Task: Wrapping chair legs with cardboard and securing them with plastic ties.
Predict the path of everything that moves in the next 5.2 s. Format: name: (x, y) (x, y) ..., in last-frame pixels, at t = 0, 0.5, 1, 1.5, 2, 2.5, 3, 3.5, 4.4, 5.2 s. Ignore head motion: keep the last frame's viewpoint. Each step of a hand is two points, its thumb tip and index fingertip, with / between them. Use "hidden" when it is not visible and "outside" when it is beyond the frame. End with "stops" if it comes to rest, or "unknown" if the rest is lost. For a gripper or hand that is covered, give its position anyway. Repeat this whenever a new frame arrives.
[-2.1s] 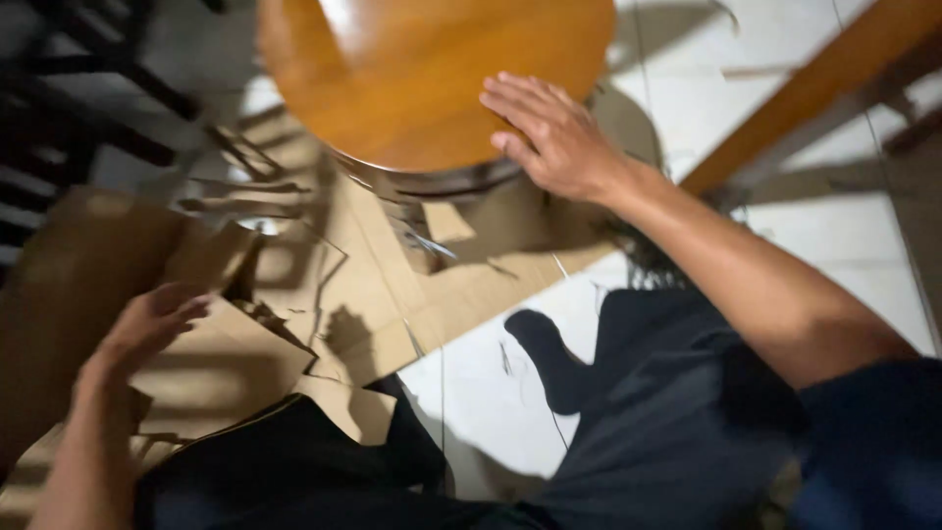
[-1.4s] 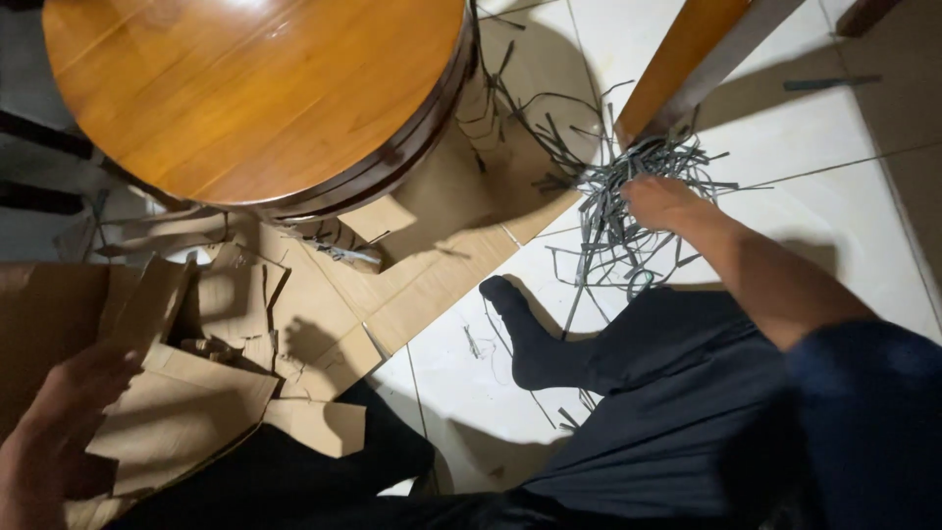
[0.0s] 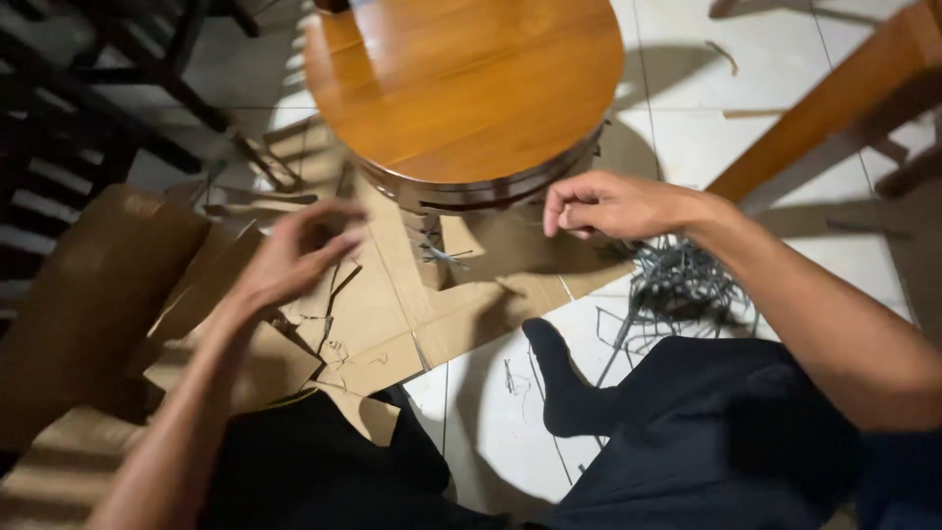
grey plastic tie: (539, 225) (339, 133) (297, 165) (287, 152) (308, 175) (317, 196) (323, 201) (316, 197) (352, 213) (357, 218)
left hand: (359, 246)/(367, 216) (324, 174)/(355, 188) (282, 172)/(315, 172) (294, 166)/(323, 167) (238, 148)/(275, 145) (285, 149)/(325, 167) (281, 156)/(318, 177) (264, 157)/(303, 171) (347, 221)/(346, 226) (351, 225)/(346, 223)
right hand: (570, 221)/(561, 235) (437, 92)/(421, 77) (325, 229)/(323, 194) (293, 217)/(294, 200) (353, 178)/(356, 200) (341, 226)/(343, 191) (328, 214)/(333, 215) (338, 198)/(343, 213) (355, 212)/(359, 214) (371, 221)/(371, 219)

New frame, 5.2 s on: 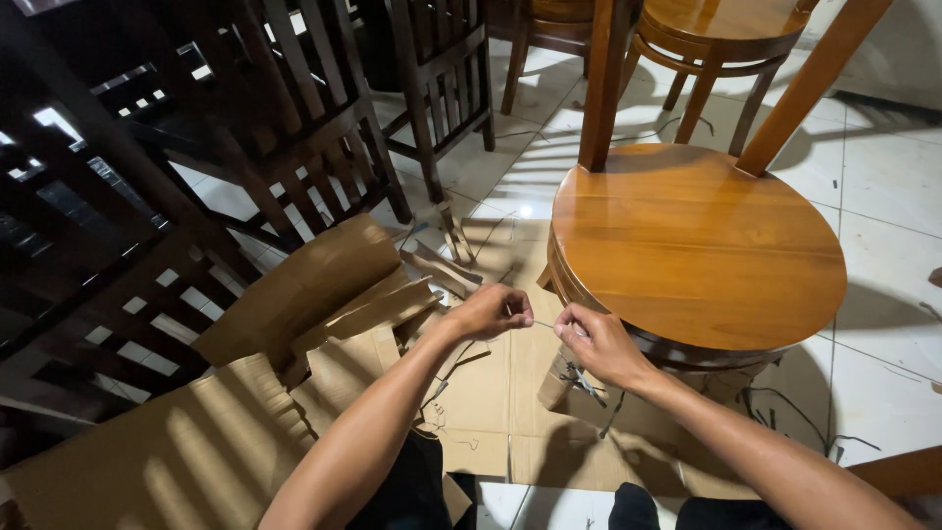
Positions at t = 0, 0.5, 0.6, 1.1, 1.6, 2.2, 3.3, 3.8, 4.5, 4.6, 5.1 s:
grey plastic tie: (545, 324) hidden hidden hidden hidden (543, 371) (545, 415) (547, 407) (546, 413) (546, 411) (554, 404)
left hand: (533, 326)/(528, 322) (520, 384)/(520, 350) (543, 406)/(537, 360) (556, 404)/(549, 373) (559, 406)/(554, 363) (546, 378)/(545, 380) (536, 417)/(537, 419) (550, 438)/(550, 429) (550, 408)/(548, 409) (549, 409)/(548, 410) (544, 413)/(546, 415)
right hand: (560, 334)/(559, 332) (637, 424)/(631, 408) (649, 408)/(665, 412) (572, 390)/(574, 381) (555, 409)/(571, 396) (560, 405)/(567, 397) (557, 415)/(549, 415) (554, 404)/(541, 401) (563, 404)/(554, 404) (561, 403)/(551, 403) (567, 404)/(565, 398)

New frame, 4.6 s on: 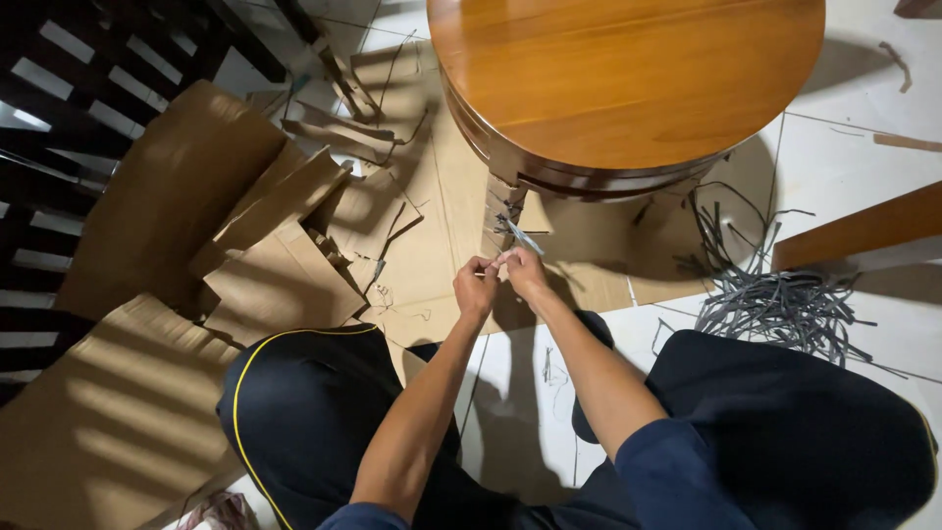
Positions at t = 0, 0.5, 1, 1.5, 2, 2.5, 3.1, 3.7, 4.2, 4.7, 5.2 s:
grey plastic tie: (493, 268) (497, 261) (489, 270) (488, 271) (485, 266) (492, 265) (495, 262) (502, 267) (501, 267) (513, 265) (507, 259)
right hand: (508, 254)/(499, 257) (510, 258)/(508, 252) (503, 265)/(502, 256) (501, 267)/(499, 258) (499, 265)/(499, 259) (505, 257)/(500, 257) (500, 256)/(500, 260) (520, 267)/(517, 261) (530, 270)/(525, 277) (544, 275)/(555, 263) (516, 259)/(521, 268)

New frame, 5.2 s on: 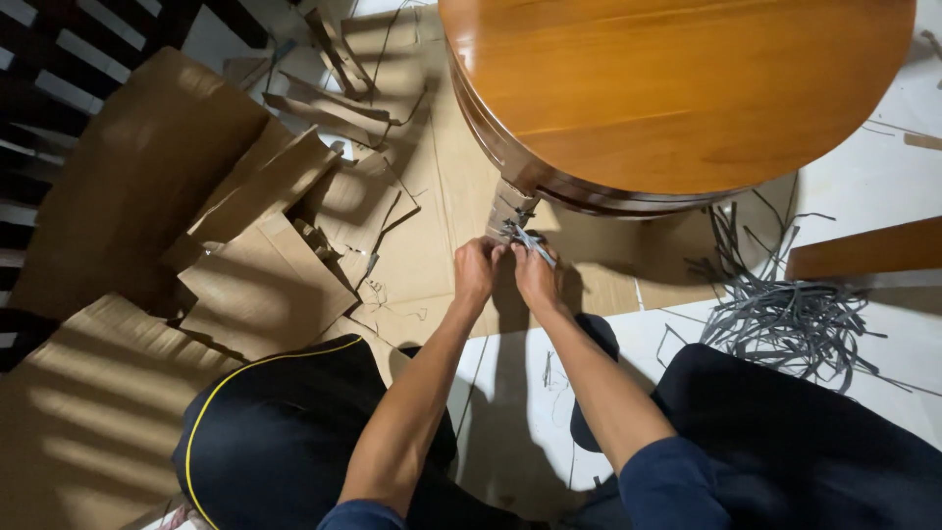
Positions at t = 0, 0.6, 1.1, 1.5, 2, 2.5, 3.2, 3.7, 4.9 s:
left hand: (501, 249)/(501, 251) (498, 246)/(502, 245) (501, 242)/(500, 246) (503, 246)/(505, 245) (502, 248)/(499, 245) (504, 251)/(502, 246) (508, 248)/(506, 244) (500, 237)/(497, 238) (354, 212)/(368, 218)
right hand: (514, 244)/(519, 253) (510, 247)/(507, 250) (509, 251)/(508, 253) (509, 251)/(508, 255) (511, 255)/(508, 256) (513, 247)/(514, 249) (519, 239)/(515, 244) (535, 246)/(531, 242) (803, 191)/(798, 195)

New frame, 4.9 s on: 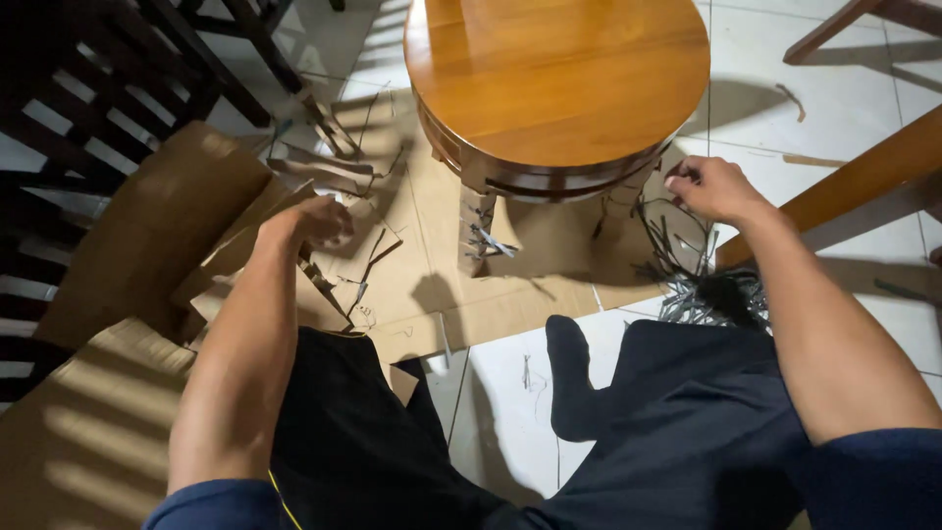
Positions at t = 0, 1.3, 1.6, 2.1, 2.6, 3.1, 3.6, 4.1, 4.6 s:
wooden chair with round seat: (556, 71) (551, 66) (551, 55) (523, 48) (525, 49) (550, 92) (545, 105) (554, 100) (544, 84)
left hand: (340, 233)/(351, 239) (450, 53)/(432, 74) (440, 41)/(434, 69) (426, 69)/(418, 85) (451, 110)/(429, 95) (422, 82)/(368, 62) (439, 43)/(418, 39) unknown
right hand: (675, 186)/(675, 192) (612, 131)/(624, 167) (606, 116)/(649, 173) (618, 90)/(647, 128) (630, 44)/(641, 77) (599, 156)/(652, 164) (606, 144)/(656, 139) (625, 149)/(660, 145) (628, 129)/(657, 105)

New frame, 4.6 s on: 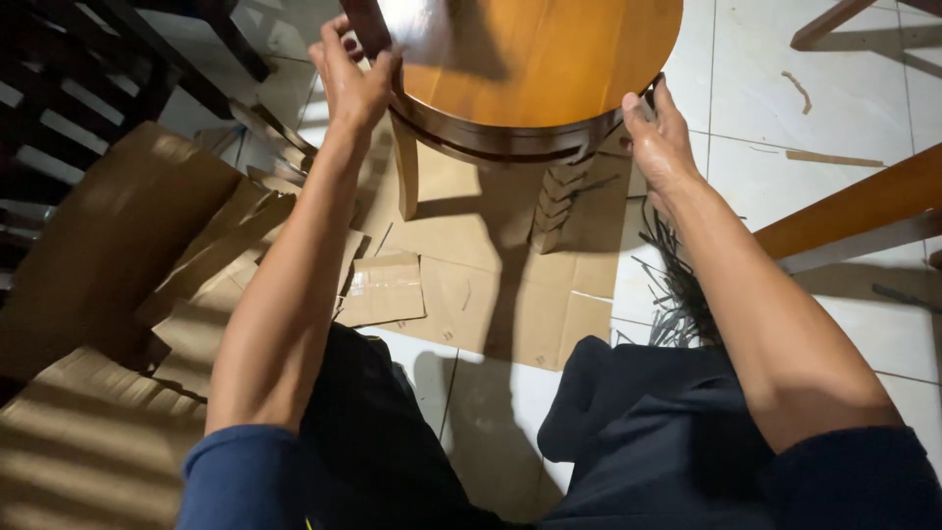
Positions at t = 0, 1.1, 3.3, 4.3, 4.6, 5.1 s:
wooden chair with round seat: (530, 52) outside (492, 95) stops
left hand: (393, 50)/(349, 18) (406, 46)/(376, 16) (404, 137)/(408, 102) (295, 344)/(270, 328) (275, 354)/(256, 355) (222, 291)/(198, 283)
right hand: (625, 99)/(656, 71) (547, 113)/(615, 93) unknown

